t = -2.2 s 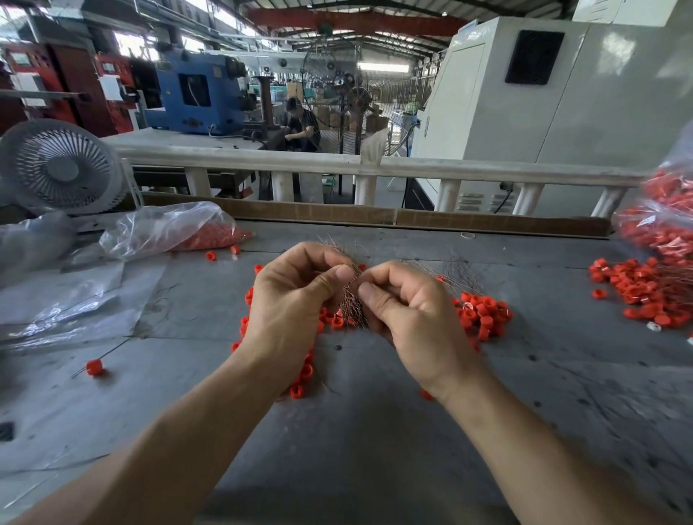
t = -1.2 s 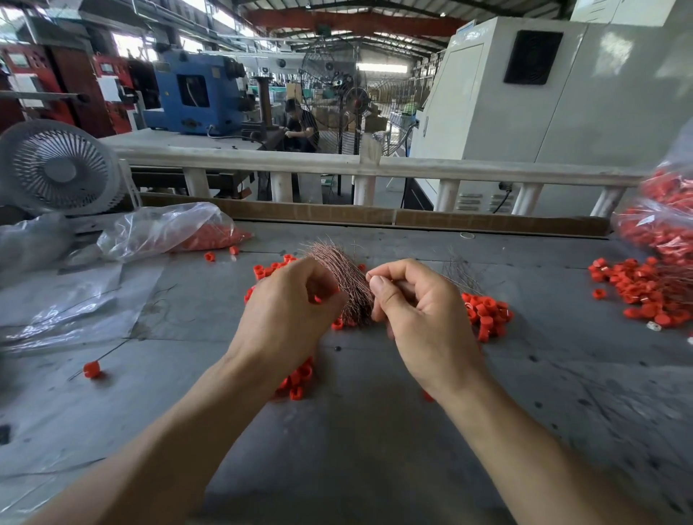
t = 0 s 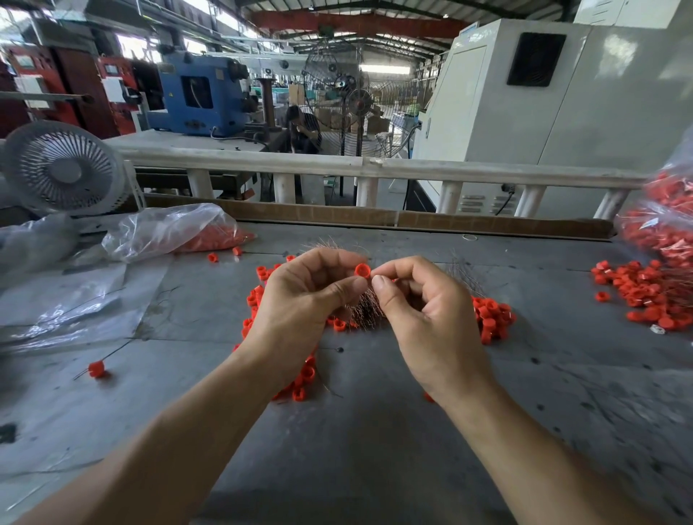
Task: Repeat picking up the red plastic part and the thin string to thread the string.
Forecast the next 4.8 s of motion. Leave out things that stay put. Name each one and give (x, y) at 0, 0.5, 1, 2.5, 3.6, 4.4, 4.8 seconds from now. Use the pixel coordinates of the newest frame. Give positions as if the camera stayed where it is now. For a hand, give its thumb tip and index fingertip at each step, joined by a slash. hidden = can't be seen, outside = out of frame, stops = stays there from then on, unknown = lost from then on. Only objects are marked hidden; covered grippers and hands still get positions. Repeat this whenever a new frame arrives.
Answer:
left hand: (364, 287)/(363, 266) (362, 280)/(367, 271) (360, 280)/(370, 269) (362, 283)/(369, 267) (353, 279)/(367, 264) (347, 267)/(360, 259) (348, 268)/(360, 258)
right hand: (376, 279)/(373, 281) (383, 277)/(378, 279) (379, 280)/(376, 284) (378, 282)/(375, 290) (384, 282)/(376, 285) (403, 275)/(392, 264) (436, 286)/(435, 301)

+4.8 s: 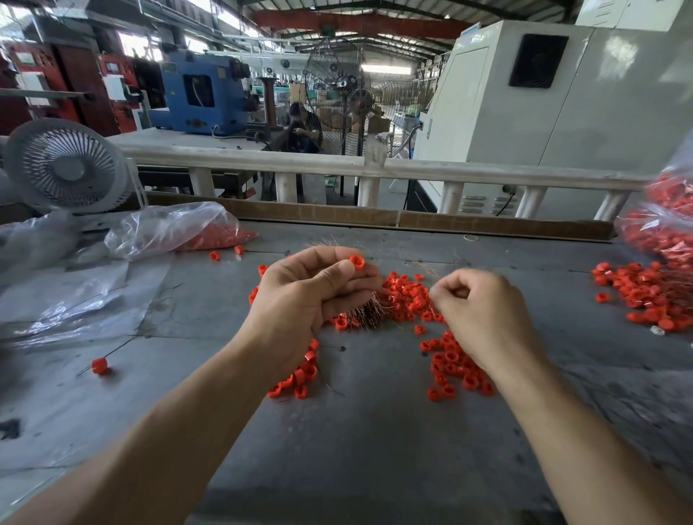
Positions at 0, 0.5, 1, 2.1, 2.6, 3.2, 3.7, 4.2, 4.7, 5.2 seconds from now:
red plastic cap: (356, 262) (361, 267) (364, 268) (374, 279) (371, 279) (376, 277) (377, 271) (357, 290) (358, 293) (374, 289)
thin copper-colored string: (377, 275) (378, 279) (380, 279) hidden hidden hidden hidden (351, 268) (334, 243) (358, 280)
small red plastic insert: hidden hidden (398, 285) (378, 277) (373, 276) (377, 275) (378, 269) (358, 289) (359, 292) (375, 287)
left hand: (350, 267)/(362, 258) (354, 270)/(364, 262) (355, 272)/(366, 264) (370, 286)/(376, 275) (366, 282)/(372, 276) (365, 283)/(376, 285) (363, 270)/(378, 289) (354, 263)/(376, 270) (344, 272)/(344, 263) (338, 268)/(343, 275)
right hand: (437, 286)/(435, 301) (411, 324)/(422, 334) (405, 290)/(400, 287) (382, 285)/(380, 275) (376, 288)/(370, 272) (385, 282)/(384, 276) (382, 270)/(384, 274) (349, 290)/(363, 284) (350, 301)/(350, 283) (373, 294)/(373, 284)

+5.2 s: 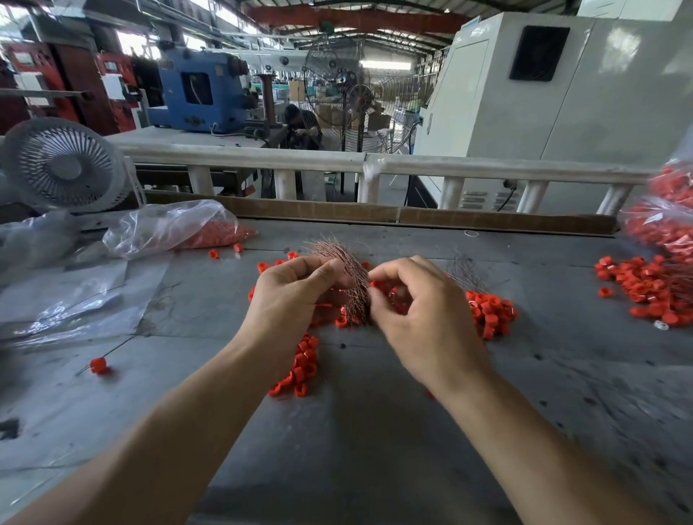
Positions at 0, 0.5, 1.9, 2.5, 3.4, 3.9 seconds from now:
thin copper-colored string: (357, 276) (469, 283) hidden hidden hidden hidden
left hand: (338, 265)/(342, 271) (350, 282)/(350, 290) (368, 302)/(378, 295) (370, 279)/(368, 277) (354, 273)/(354, 297) (353, 270)/(355, 296)
right hand: (373, 290)/(373, 280) (486, 284)/(483, 279) (376, 291)/(375, 291) (373, 287)/(370, 278) (380, 289)/(378, 295) (376, 288)/(374, 293)

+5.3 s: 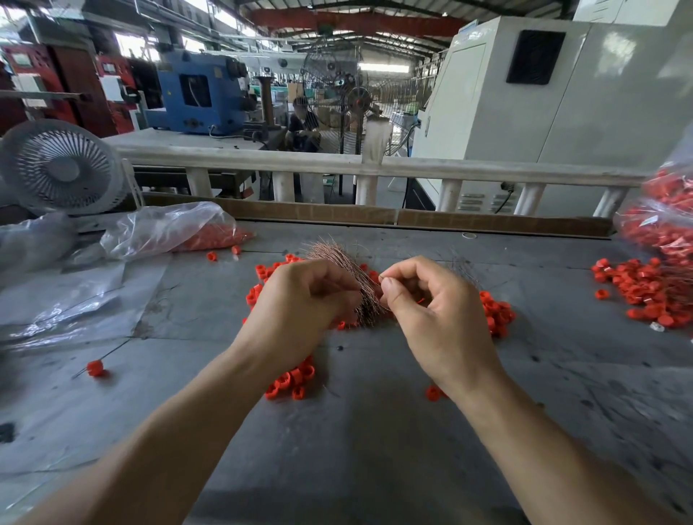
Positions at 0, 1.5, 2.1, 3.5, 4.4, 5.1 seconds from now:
red plastic cap: hidden (365, 272) (372, 271) (365, 263) (367, 258) (363, 257)
left hand: (355, 300)/(357, 292) (367, 287)/(365, 266) (354, 272)/(367, 262) (355, 267)/(368, 259) stops
right hand: (386, 282)/(382, 288) (377, 282)/(373, 288) (384, 280)/(381, 288) (387, 281)/(371, 261) (391, 271)/(387, 250) (433, 292)/(427, 297)

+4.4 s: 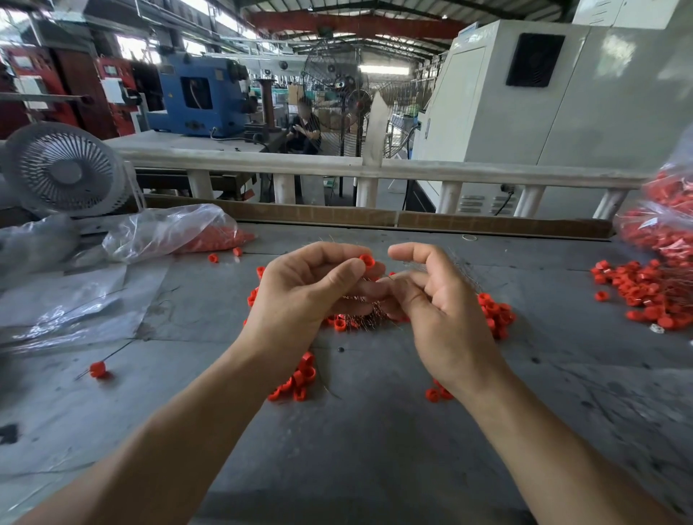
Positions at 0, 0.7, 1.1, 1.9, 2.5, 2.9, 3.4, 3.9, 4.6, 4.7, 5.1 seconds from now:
red plastic cap: (367, 261) (363, 260) (363, 264) (366, 268) (374, 275) (376, 274) (379, 277) (386, 280) (376, 271) stops
small red plastic insert: hidden hidden hidden (407, 292) (402, 258) (388, 269) (387, 268) (386, 264) (378, 268) stops
left hand: (358, 265)/(368, 258) (356, 265)/(362, 259) (357, 266)/(363, 260) (359, 271)/(366, 264) (368, 279)/(374, 272) (370, 281)/(377, 274) (373, 281)/(379, 275) (379, 285)/(385, 280) (368, 278)/(376, 271) stops
right hand: (391, 273)/(386, 252) (433, 294)/(426, 299) (405, 310)/(402, 297) (407, 295)/(404, 293) (403, 260)/(399, 243) (389, 272)/(378, 254) (394, 263)/(392, 258) (393, 268)/(381, 251) (387, 275)/(382, 271) stops

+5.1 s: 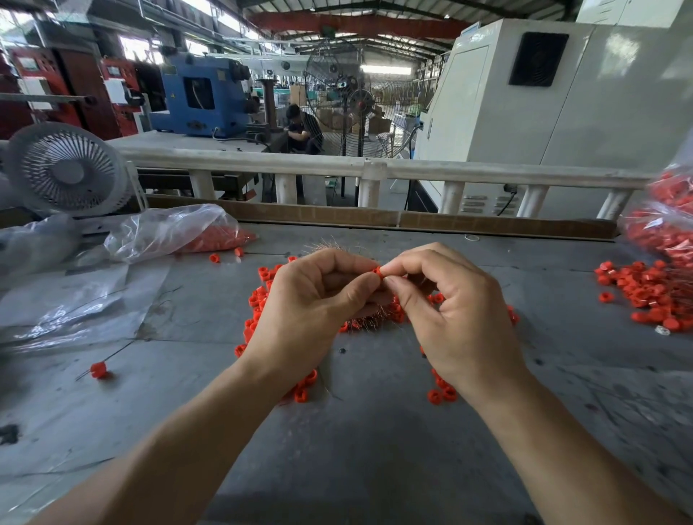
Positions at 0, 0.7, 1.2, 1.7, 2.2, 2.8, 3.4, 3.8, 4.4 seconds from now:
thin copper-colored string: hidden hidden hidden hidden hidden hidden (355, 240) (313, 235) (343, 275)
red plastic cap: (378, 272) (380, 270) (375, 268) (379, 277) (383, 274) (370, 277) (368, 286) (369, 290) (364, 294)
small red plastic insert: (379, 270) (381, 268) (376, 266) (380, 275) (384, 272) (371, 276) (369, 286) (370, 290) (365, 294)
left hand: (373, 282)/(378, 272) (377, 277)/(381, 268) (374, 278)/(379, 271) (369, 276)/(376, 282) (369, 279)/(379, 288) (360, 267)/(380, 303) (356, 263)/(371, 268) (339, 259)/(353, 273) (327, 260)/(335, 265)
right hand: (390, 276)/(385, 275) (395, 275)/(388, 274) (390, 277)/(382, 268) (384, 277)/(386, 275) (387, 278)/(390, 277) (378, 277)/(376, 278) (360, 292)/(364, 276) (360, 298)/(357, 279) (358, 301)/(355, 287)

